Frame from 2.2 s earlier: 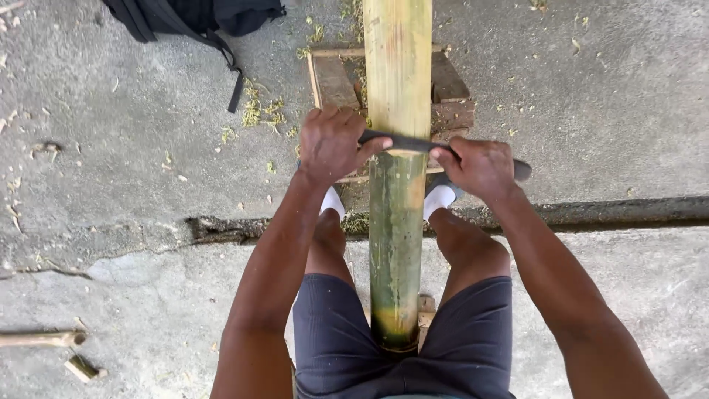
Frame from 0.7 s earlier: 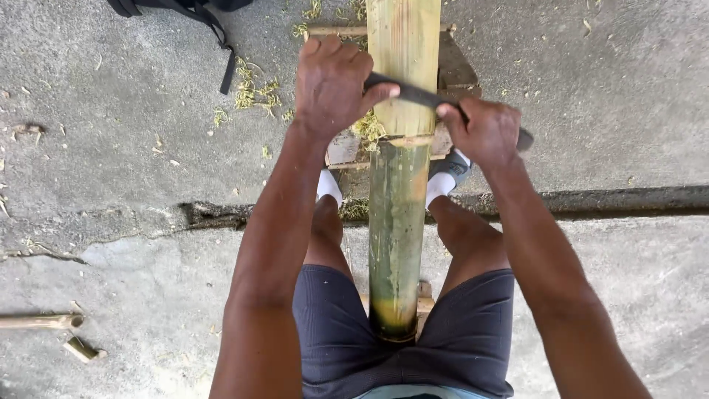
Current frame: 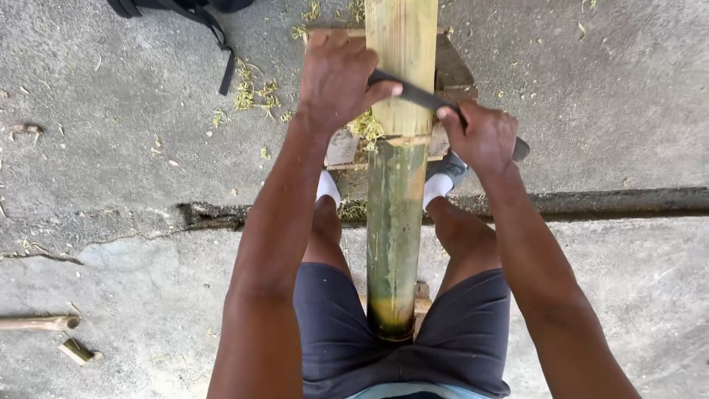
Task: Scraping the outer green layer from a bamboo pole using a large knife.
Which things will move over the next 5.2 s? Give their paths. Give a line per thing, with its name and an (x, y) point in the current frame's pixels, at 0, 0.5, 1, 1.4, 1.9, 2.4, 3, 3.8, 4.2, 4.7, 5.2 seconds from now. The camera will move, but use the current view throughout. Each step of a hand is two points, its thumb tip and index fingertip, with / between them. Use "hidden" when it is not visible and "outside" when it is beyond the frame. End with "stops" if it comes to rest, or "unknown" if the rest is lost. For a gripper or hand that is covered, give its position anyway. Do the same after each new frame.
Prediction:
large knife with dark blade: (422, 99) (418, 129) (420, 107) (424, 159) (419, 180) (427, 134) (420, 220) (418, 135) (415, 143) (416, 121) (417, 127)
left hand: (403, 95)/(363, 78) (391, 127)/(356, 111) (394, 104)/(358, 88) (395, 161)/(365, 146) (392, 183)/(360, 179) (399, 138)/(363, 123) (390, 223)/(361, 212) (350, 129)/(340, 125) (350, 132)/(336, 140) (348, 106)/(335, 118) (346, 102)/(332, 114)
right hand: (439, 113)/(460, 132) (434, 133)/(461, 148) (435, 119)/(462, 133) (433, 165)/(461, 175) (432, 188)/(454, 194) (439, 136)/(462, 145) (429, 223)/(445, 220) (460, 126)/(484, 143) (457, 131)/(480, 148) (463, 110)/(485, 127) (457, 122)/(481, 141)

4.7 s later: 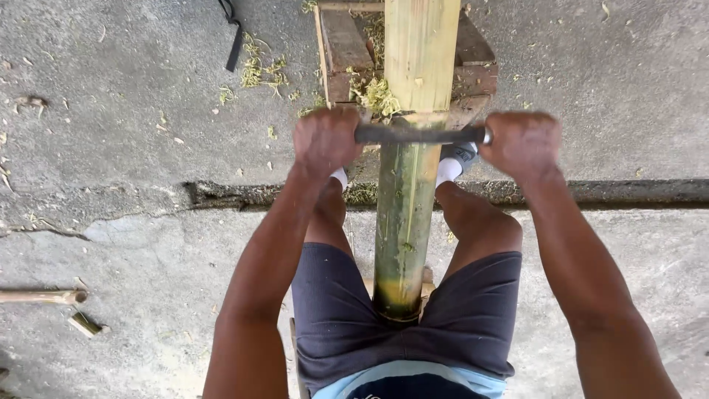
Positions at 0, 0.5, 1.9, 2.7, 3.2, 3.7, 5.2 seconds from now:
large knife with dark blade: (428, 135) (428, 141) (428, 137) (423, 154) (417, 151) (414, 147) (413, 137)
left hand: (359, 121)/(346, 132) (357, 116)/(344, 128) (367, 108)/(349, 118) (363, 118)/(352, 122) (355, 108)/(349, 112) (347, 99)/(338, 106) (354, 85)/(348, 91)
right hand: (476, 123)/(498, 141) (470, 135)/(494, 154) (466, 138)/(485, 149) (461, 166)/(469, 172) (449, 164)/(457, 170) (449, 156)/(453, 159) (437, 163)/(445, 173)

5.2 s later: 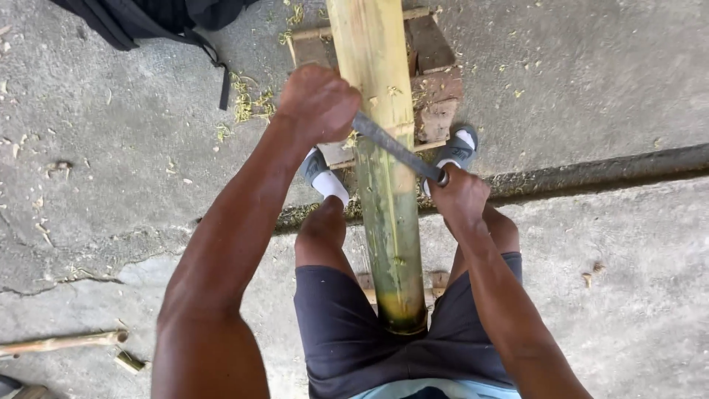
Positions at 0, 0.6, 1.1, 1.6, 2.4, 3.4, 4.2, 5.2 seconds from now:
large knife with dark blade: (402, 154) (400, 156) (393, 129) (397, 147) (403, 109) (402, 141) (409, 140) (419, 164)
left hand: (331, 115)/(326, 121) (334, 113)/(329, 119) (325, 99)/(327, 93) (332, 102)/(333, 105) (337, 98)/(329, 105) (345, 89)/(338, 95) (336, 133)/(330, 139) (356, 153)/(343, 168)
right hand: (434, 174)/(444, 183) (430, 180)/(440, 185) (427, 151)/(433, 156) (425, 170)/(432, 166) (430, 140)/(439, 138) (427, 169)/(435, 168) (463, 133)/(477, 136) (482, 143)/(495, 153)

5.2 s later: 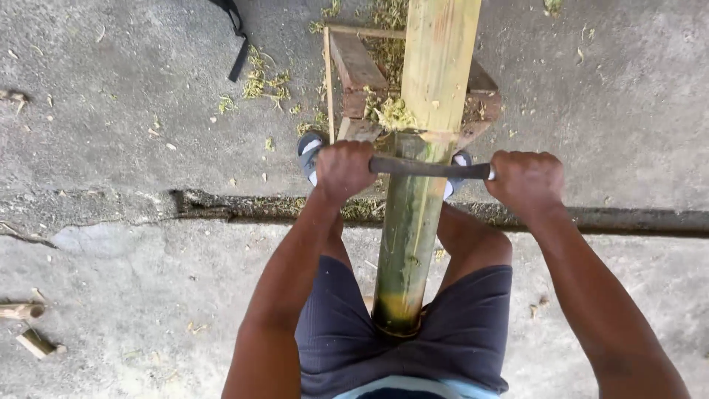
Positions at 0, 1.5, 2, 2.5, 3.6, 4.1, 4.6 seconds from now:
large knife with dark blade: (436, 170) (441, 125) (444, 118) (437, 123) (431, 165) (424, 195) (431, 118)
left hand: (377, 148)/(359, 160) (373, 123)/(364, 135) (372, 116)/(366, 117) (368, 112)/(361, 117) (367, 147)/(357, 152) (361, 169)/(354, 172) (365, 93)/(361, 89)
right hand: (496, 161)/(506, 171) (498, 118)/(515, 119) (495, 121)/(521, 126) (489, 113)/(508, 132) (483, 161)/(495, 178) (466, 189)/(483, 209) (477, 126)/(485, 141)

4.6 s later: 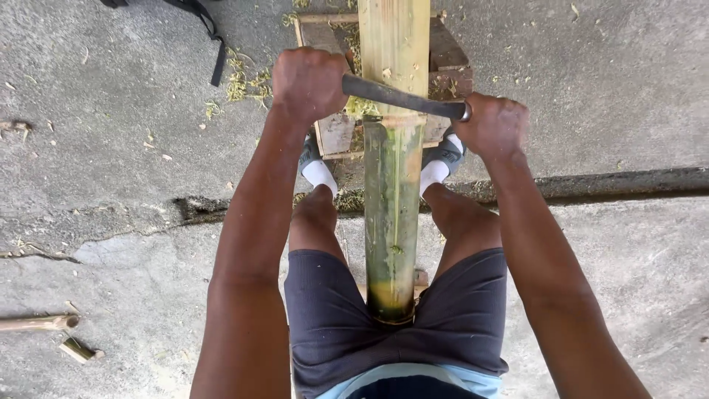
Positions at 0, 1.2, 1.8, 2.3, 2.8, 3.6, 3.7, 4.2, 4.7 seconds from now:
large knife with dark blade: (409, 101) (403, 127) (402, 107) (394, 86) (391, 122) (380, 153) (381, 113) (383, 117) (382, 141)
left hand: (337, 84)/(332, 80) (352, 80)/(341, 88) (363, 55)/(354, 64) (356, 23)/(357, 26) (357, 73)/(347, 77) (346, 91)/(339, 96) (346, 83)/(339, 84) (350, 58)/(347, 68) (340, 96)/(337, 98)
right hand: (461, 104)/(471, 119) (422, 150)/(430, 157) (417, 137)/(421, 145) (407, 131)/(410, 133) (400, 150)/(405, 160) (391, 171)/(399, 172) (389, 165)/(400, 167) (393, 147)/(397, 151) (398, 163)/(403, 170)

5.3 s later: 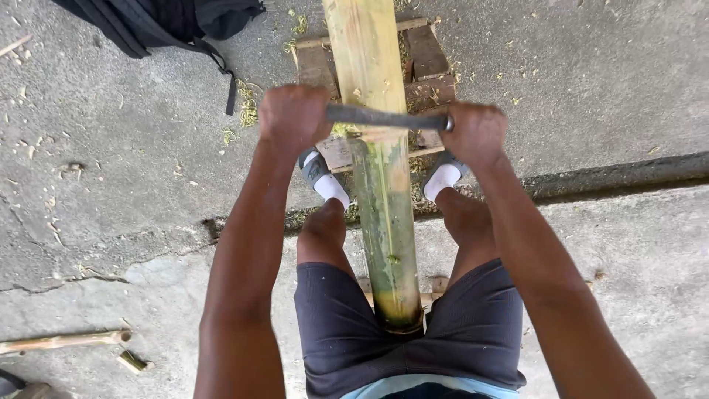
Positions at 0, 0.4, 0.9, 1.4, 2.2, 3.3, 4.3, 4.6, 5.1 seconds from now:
large knife with dark blade: (392, 120) (392, 64) (395, 63) (403, 92) (407, 87) (414, 93) (425, 233) (420, 179) (411, 83)
left hand: (321, 111)/(316, 112) (335, 77)/(320, 71) (365, 66)/(335, 61) (376, 97)/(345, 94) (385, 91)/(357, 80) (368, 102)/(349, 101) (392, 240)/(373, 228) (386, 192)/(365, 176) (375, 89)/(345, 79)
right hand: (446, 105)/(451, 119) (409, 74)/(425, 69) (407, 69)/(435, 74) (420, 93)/(442, 100) (420, 95)/(440, 99) (405, 98)/(440, 102) (430, 239)/(449, 231) (428, 180)/(451, 181) (411, 89)/(446, 88)

